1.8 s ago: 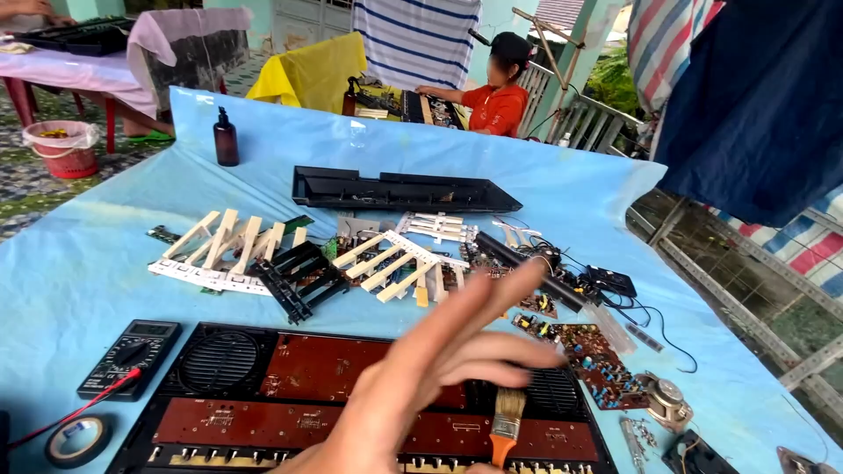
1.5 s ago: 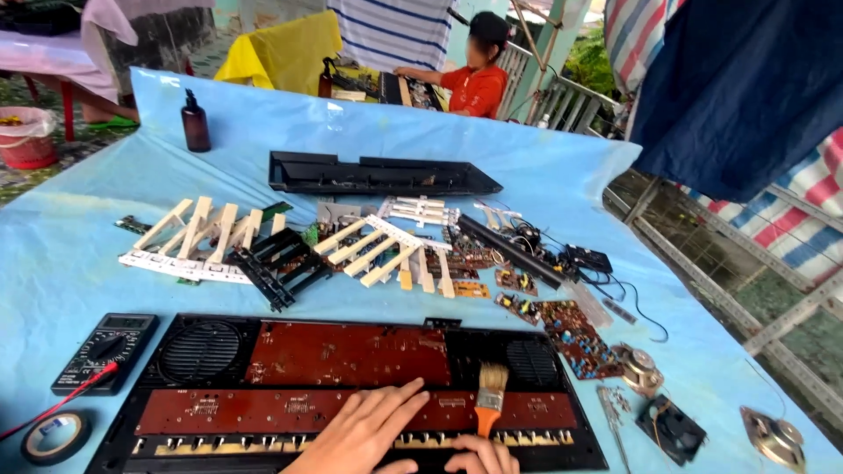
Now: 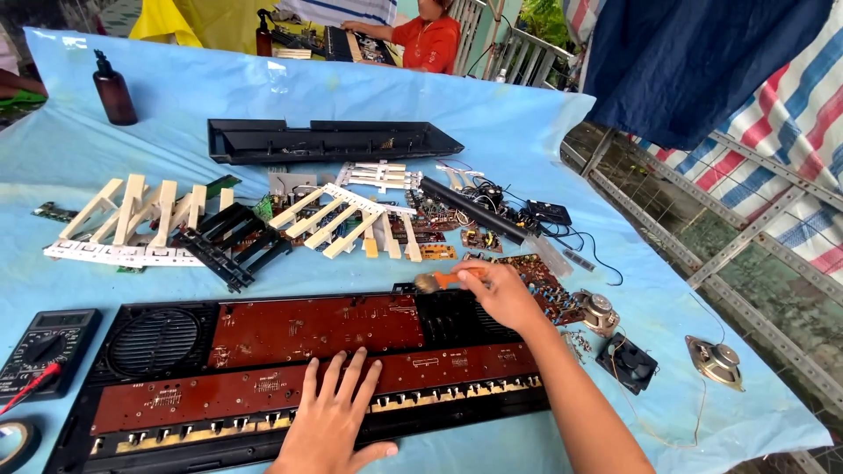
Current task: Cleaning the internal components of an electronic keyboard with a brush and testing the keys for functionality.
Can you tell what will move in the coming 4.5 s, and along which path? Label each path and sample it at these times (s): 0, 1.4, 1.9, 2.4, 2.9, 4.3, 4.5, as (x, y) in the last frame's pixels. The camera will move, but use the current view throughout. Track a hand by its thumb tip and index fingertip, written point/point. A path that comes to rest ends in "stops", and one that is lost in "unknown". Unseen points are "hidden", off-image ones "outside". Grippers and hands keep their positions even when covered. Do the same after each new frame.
black electronic keyboard: (329, 370) (328, 378) (317, 393) (311, 417) (410, 338) (326, 383) (340, 395)
orange-handled brush: (450, 279) (524, 286) (548, 332) (551, 339) stops
left hand: (403, 446)/(378, 362) (402, 448)/(378, 365) (393, 453)/(369, 364) (378, 464)/(365, 377) (423, 447)/(404, 350) (344, 431)/(334, 426) (346, 435)/(327, 465)
right hand: (459, 273)/(449, 275) (540, 273)/(532, 287) (557, 359)/(553, 341) (602, 356)/(589, 356) (639, 408)/(619, 370) (527, 448)/(489, 416) (526, 436)/(485, 408)

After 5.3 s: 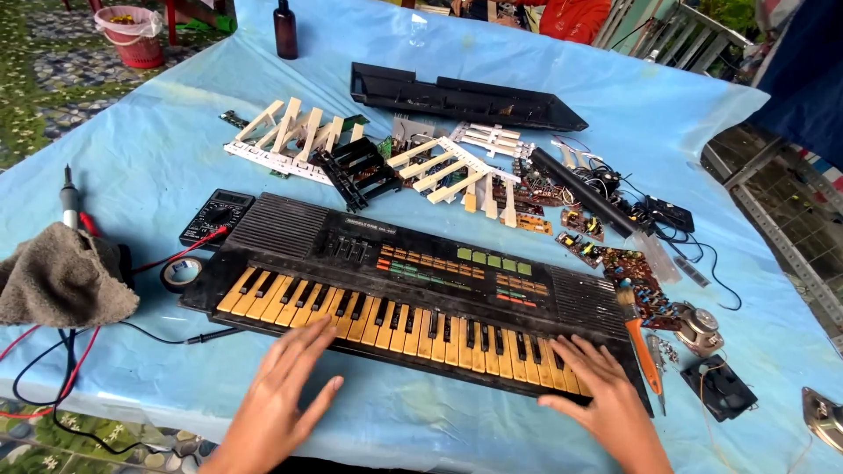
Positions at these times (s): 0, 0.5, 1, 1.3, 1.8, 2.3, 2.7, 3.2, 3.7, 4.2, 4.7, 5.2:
left hand: (337, 381)/(335, 329) (338, 336)/(349, 306) (343, 345)/(355, 317) (346, 344)/(354, 318) (344, 344)/(351, 322) (398, 373)/(390, 322) (405, 372)/(399, 327) (405, 368)/(399, 320) (381, 351)/(372, 297) (354, 335)/(337, 293) (316, 329)/(309, 297) (313, 325)/(300, 293)
right hand: (536, 407)/(547, 338) (535, 387)/(538, 345) (538, 387)/(546, 353) (536, 388)/(543, 354) (532, 390)/(536, 361) (462, 365)/(466, 352) (423, 371)/(430, 343) (429, 369)/(437, 340) (563, 357)/(576, 341) (556, 367)/(569, 350) (538, 390)/(558, 352) (537, 379)/(547, 354)

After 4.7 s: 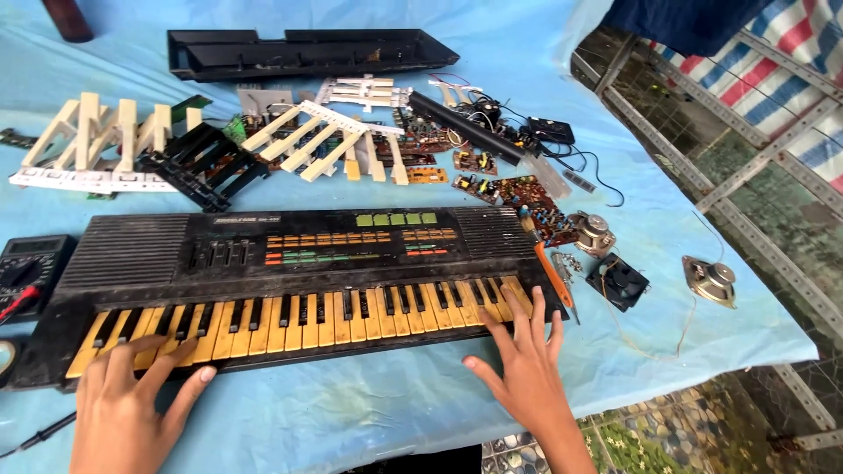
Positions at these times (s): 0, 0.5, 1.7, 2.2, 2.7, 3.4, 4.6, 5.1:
left hand: (207, 378)/(186, 345) (197, 379)/(165, 348) unknown

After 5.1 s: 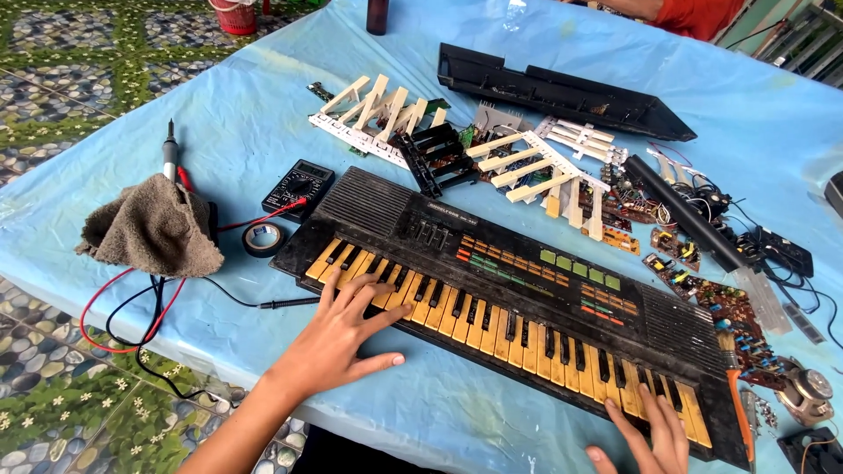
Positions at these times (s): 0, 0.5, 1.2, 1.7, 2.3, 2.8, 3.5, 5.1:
left hand: (406, 357)/(410, 310) (420, 374)/(440, 311) (476, 395)/(478, 340) (475, 402)/(482, 331) (443, 374)/(443, 319) (395, 326)/(385, 266) (384, 330)/(377, 295) unknown
right hand: (590, 440)/(605, 398) (534, 407)/(558, 366) (474, 393)/(503, 343) (479, 399)/(505, 350) (533, 403)/(566, 362) (582, 404)/(626, 373) (583, 401)/(607, 382) (500, 354)/(516, 348)

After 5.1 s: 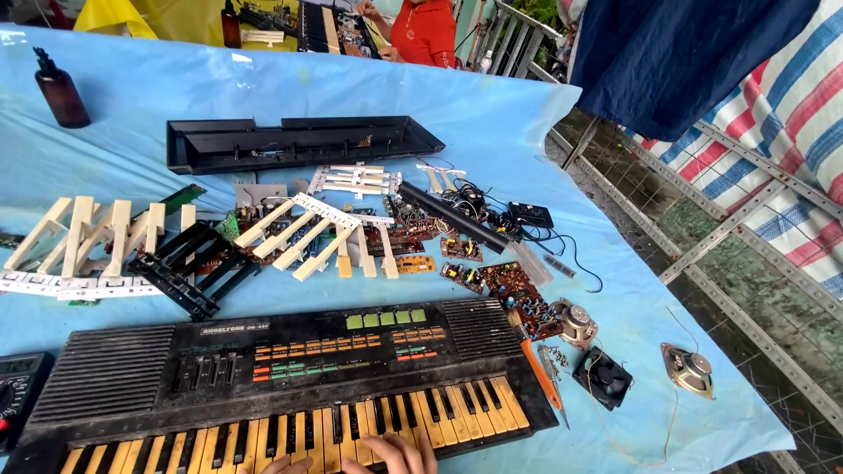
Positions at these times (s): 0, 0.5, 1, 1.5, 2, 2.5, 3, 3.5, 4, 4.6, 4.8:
black electronic keyboard: (310, 394) (310, 394) (310, 394) (310, 394) (310, 394) (310, 394) (310, 394) (306, 369) (304, 377) (298, 382) (295, 380)
right hand: (338, 466)/(352, 447) (348, 468)/(375, 436) (398, 455)/(410, 430) (413, 447)/(425, 426) (414, 455)/(423, 427) (429, 455)/(452, 420) outside/(388, 418) (370, 448)/(378, 386) (372, 457)/(375, 397) (378, 460)/(376, 409) (376, 462)/(374, 413)

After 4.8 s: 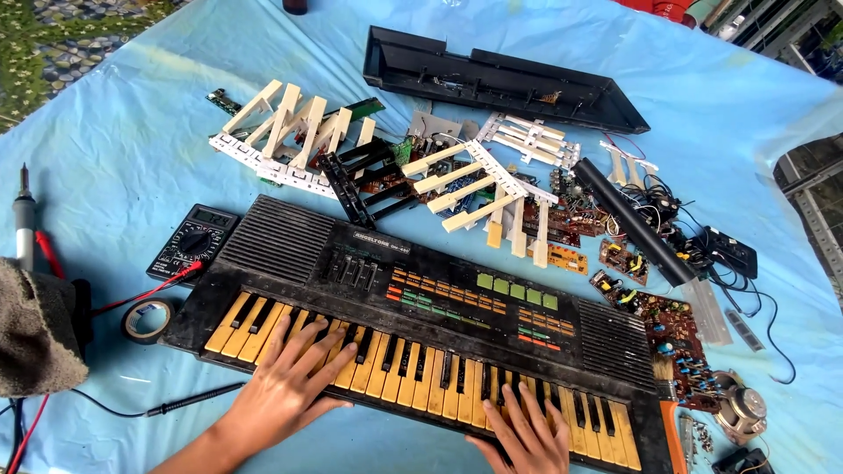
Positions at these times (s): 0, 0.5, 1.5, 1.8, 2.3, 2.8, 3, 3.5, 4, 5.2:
left hand: (353, 404)/(355, 345) (360, 407)/(360, 351) (357, 397)/(361, 361) (355, 397)/(367, 359) (355, 393)/(355, 345) (356, 392)/(338, 350) (353, 390)/(334, 346) (352, 390)/(337, 344) (347, 391)/(351, 364) (362, 424)/(370, 374)
right hand: (468, 440)/(485, 396) (483, 426)/(495, 402) (458, 433)/(479, 395) (458, 431)/(485, 387) (459, 431)/(490, 399) (461, 433)/(501, 395) (465, 433)/(519, 386) (474, 435)/(513, 393) (480, 432)/(511, 398) (492, 467)/(529, 418)

